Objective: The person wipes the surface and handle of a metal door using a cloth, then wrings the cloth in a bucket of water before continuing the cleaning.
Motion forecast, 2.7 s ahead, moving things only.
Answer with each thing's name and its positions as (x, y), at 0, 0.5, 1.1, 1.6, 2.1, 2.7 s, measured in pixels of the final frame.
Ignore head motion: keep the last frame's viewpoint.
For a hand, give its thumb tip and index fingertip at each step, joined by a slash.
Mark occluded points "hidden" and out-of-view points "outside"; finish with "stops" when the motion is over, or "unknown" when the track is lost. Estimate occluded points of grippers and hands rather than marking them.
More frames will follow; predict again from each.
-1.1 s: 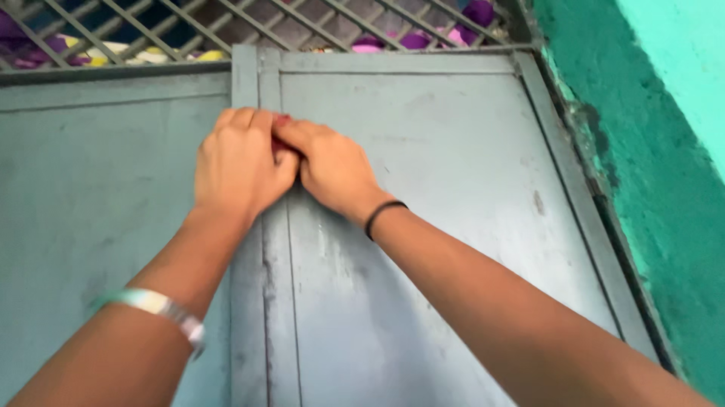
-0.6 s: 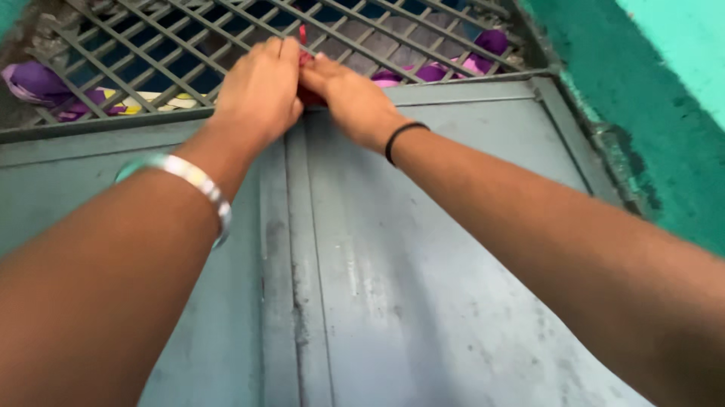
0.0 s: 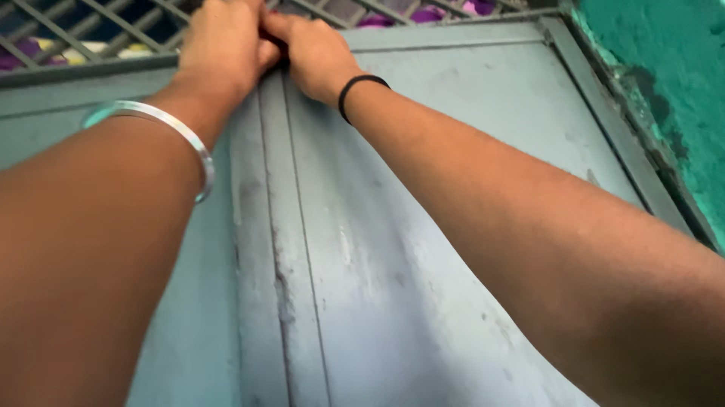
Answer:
red cloth: (270, 36) (279, 119) outside outside (291, 127) (311, 22)
left hand: (270, 51)/(256, 19) (278, 147)/(272, 115) outside outside (292, 161)/(287, 109) (307, 51)/(297, 40)
right hand: (291, 49)/(255, 20) (304, 151)/(275, 118) outside outside (326, 160)/(294, 131) (333, 54)/(307, 33)

